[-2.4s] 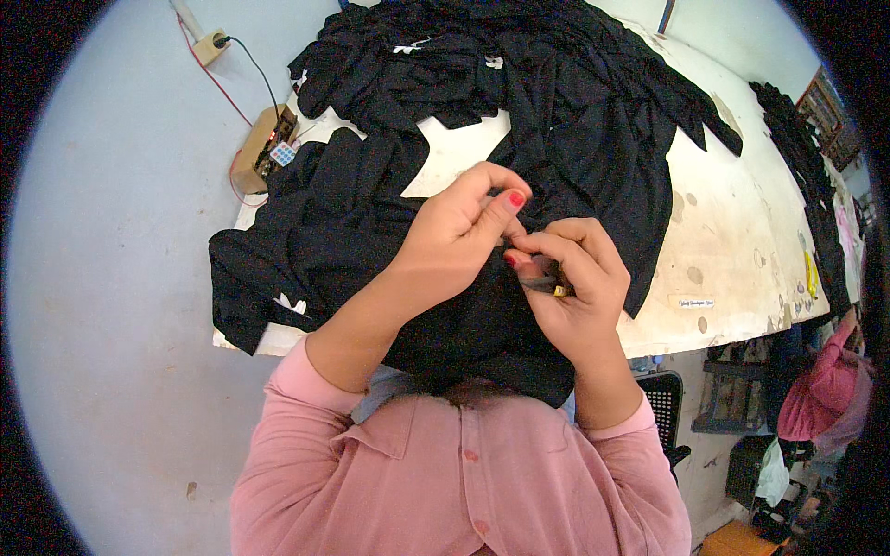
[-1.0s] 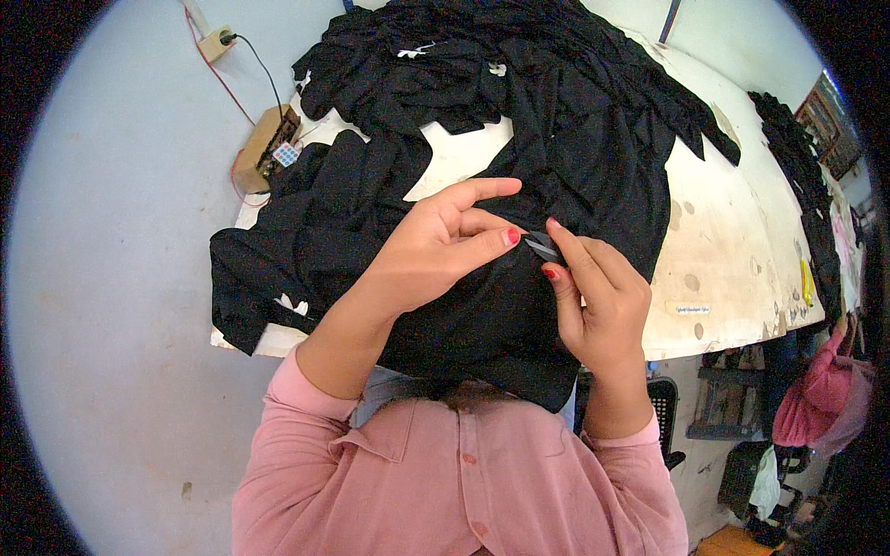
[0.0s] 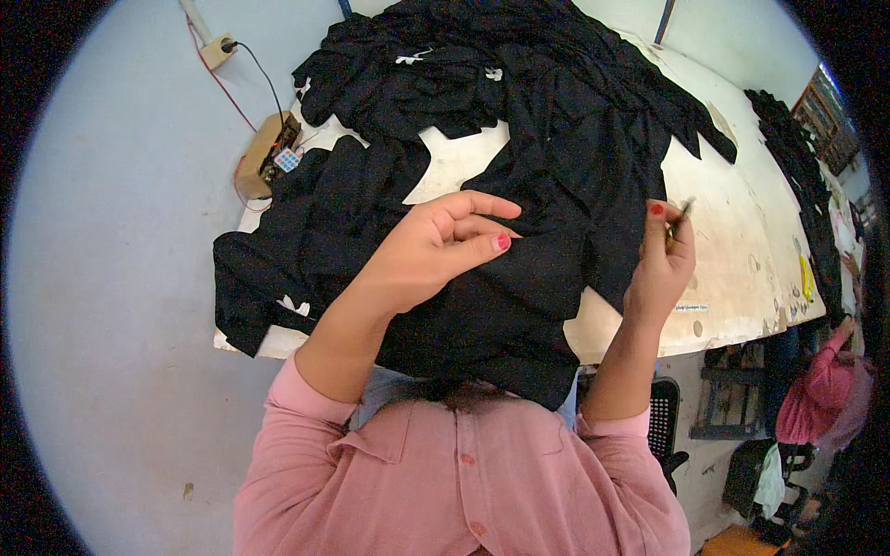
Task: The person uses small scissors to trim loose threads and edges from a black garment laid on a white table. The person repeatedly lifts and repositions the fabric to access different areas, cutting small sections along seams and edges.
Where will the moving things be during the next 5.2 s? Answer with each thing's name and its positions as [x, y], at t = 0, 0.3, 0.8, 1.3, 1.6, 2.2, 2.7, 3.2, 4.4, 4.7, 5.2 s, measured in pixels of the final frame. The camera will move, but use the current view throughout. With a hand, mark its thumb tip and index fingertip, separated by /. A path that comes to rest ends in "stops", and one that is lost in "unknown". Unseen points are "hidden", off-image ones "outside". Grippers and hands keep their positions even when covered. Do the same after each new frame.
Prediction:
small thread snips: [680, 221] [604, 247] [563, 346] [527, 367] [531, 336] [548, 265] [601, 333] [546, 270] [547, 234] [549, 247] [542, 286]
black garment: [480, 313] [483, 310] [455, 331] [451, 332] [451, 331] [463, 342] [464, 321] [474, 337] [464, 318] [466, 318] [471, 328]
left hand: [505, 241]/[515, 213] [489, 243]/[499, 213] [468, 243]/[481, 222] [473, 278]/[470, 223] [471, 275]/[466, 220] [478, 267]/[479, 258] [476, 252]/[482, 248] [480, 267]/[482, 256] [493, 252]/[494, 247] [489, 242]/[497, 243] [497, 253]/[500, 253]
right hand: [653, 205]/[647, 202] [557, 256]/[566, 227] [527, 327]/[531, 309] [511, 358]/[498, 339] [500, 336]/[505, 298] [505, 273]/[499, 267] [550, 347]/[583, 258] [506, 258]/[511, 251] [518, 254]/[524, 217] [545, 258]/[547, 220] [526, 269]/[519, 244]

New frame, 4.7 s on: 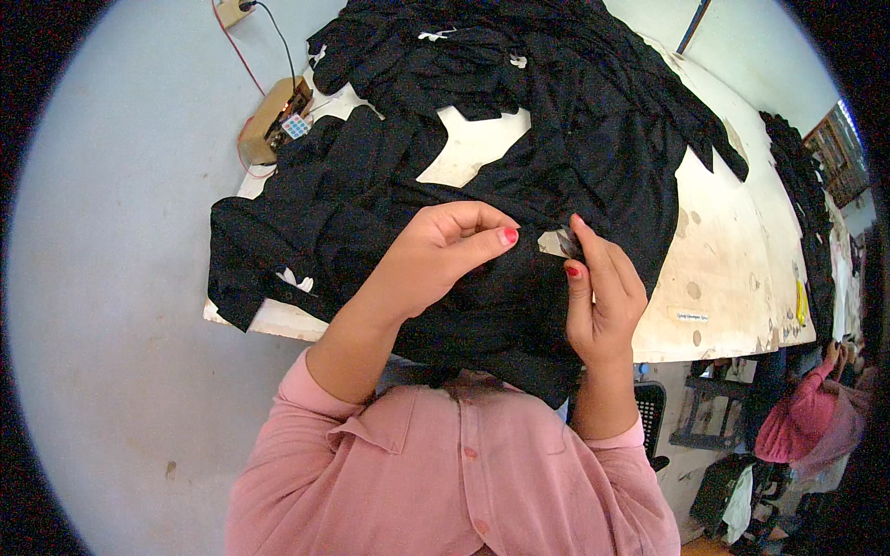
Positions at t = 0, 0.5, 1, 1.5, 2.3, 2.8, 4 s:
small thread snips: [572, 247] [561, 287] [564, 245] [547, 252] [552, 251] [545, 256] [607, 249]
black garment: [480, 313] [483, 323] [477, 317] [480, 318] [479, 319] [484, 320] [486, 334]
left hand: [512, 235]/[518, 237] [518, 248]/[519, 248] [510, 231]/[512, 232] [514, 238]/[515, 241] [514, 229]/[514, 243] [517, 233]/[525, 247] [535, 283]/[532, 272]
right hand: [565, 258]/[572, 220] [545, 267]/[543, 241] [558, 261]/[565, 217] [550, 266]/[551, 228] [554, 265]/[555, 229] [549, 269]/[553, 227] [574, 245]/[564, 244]

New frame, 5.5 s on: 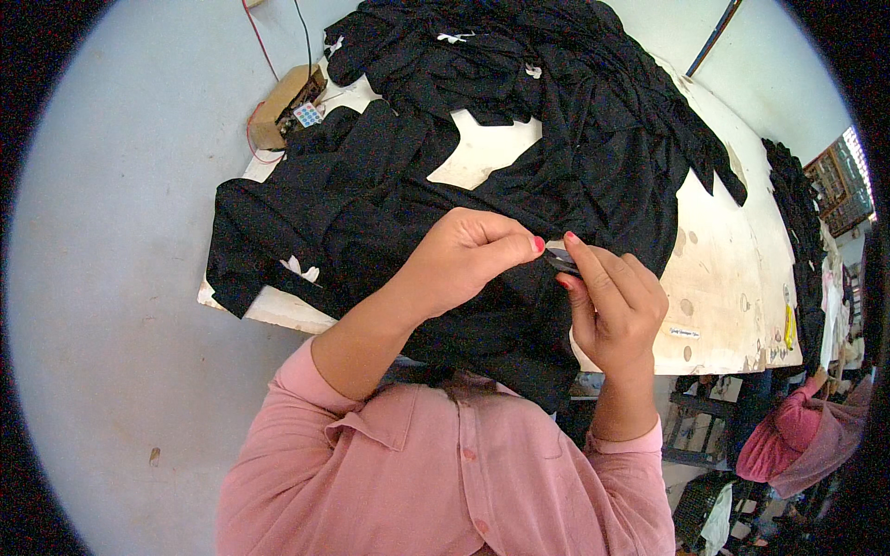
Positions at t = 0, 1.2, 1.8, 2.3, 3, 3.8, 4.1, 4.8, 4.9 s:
small thread snips: [563, 263] [682, 331] [563, 286] [660, 269] [740, 317] [587, 256] [702, 283] [587, 263] [579, 266]
black garment: [489, 327] [483, 306] [445, 278] [445, 263] [420, 288] [447, 301] [440, 290] [461, 292] [467, 318]
left hand: [535, 243]/[537, 260] [513, 210]/[520, 234] [341, 116]/[354, 114] [261, 131]/[280, 121] [216, 173]/[227, 169] [436, 239]/[429, 242] [432, 216]/[426, 227] [447, 211]/[441, 187] [506, 240]/[508, 202]
right hand: [562, 275]/[571, 236] [637, 325]/[640, 325] [529, 294]/[536, 280] [617, 266]/[622, 263] [728, 317]/[735, 312] [573, 246]/[566, 242] [665, 251]/[672, 253] [551, 266]/[557, 270] [539, 270]/[549, 274]

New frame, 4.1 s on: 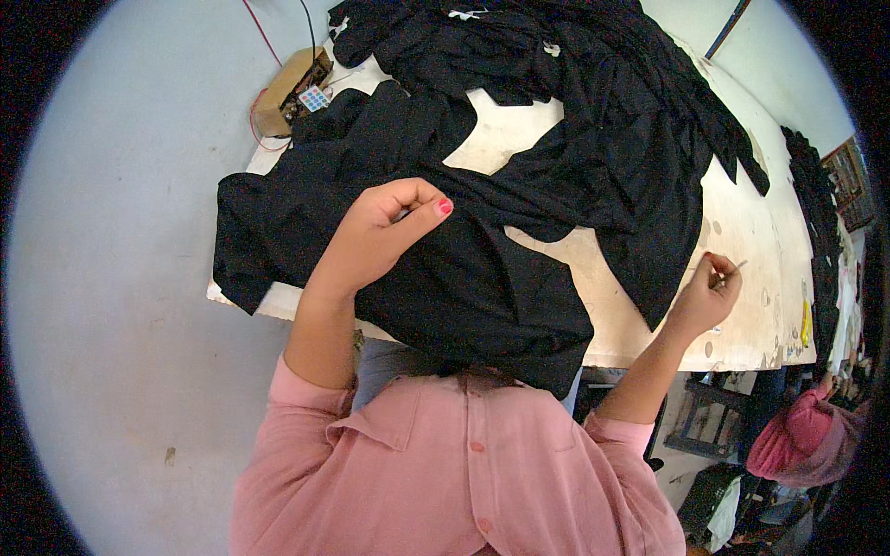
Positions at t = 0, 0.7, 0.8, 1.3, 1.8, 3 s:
small thread snips: [726, 278] [614, 258] [606, 261] [582, 270] [619, 265] [581, 237]
black garment: [459, 285] [481, 287] [487, 315] [504, 319] [500, 319] [514, 311]
left hand: [449, 207]/[442, 218] [466, 201]/[458, 175] [530, 234]/[532, 192] [544, 247]/[546, 208] [555, 253]/[556, 225] [547, 225]/[561, 217]
right hand: [690, 243]/[696, 245] [577, 260]/[582, 263] [564, 265]/[574, 269] [559, 254]/[567, 220] [584, 238]/[592, 225] [575, 250]/[596, 216]

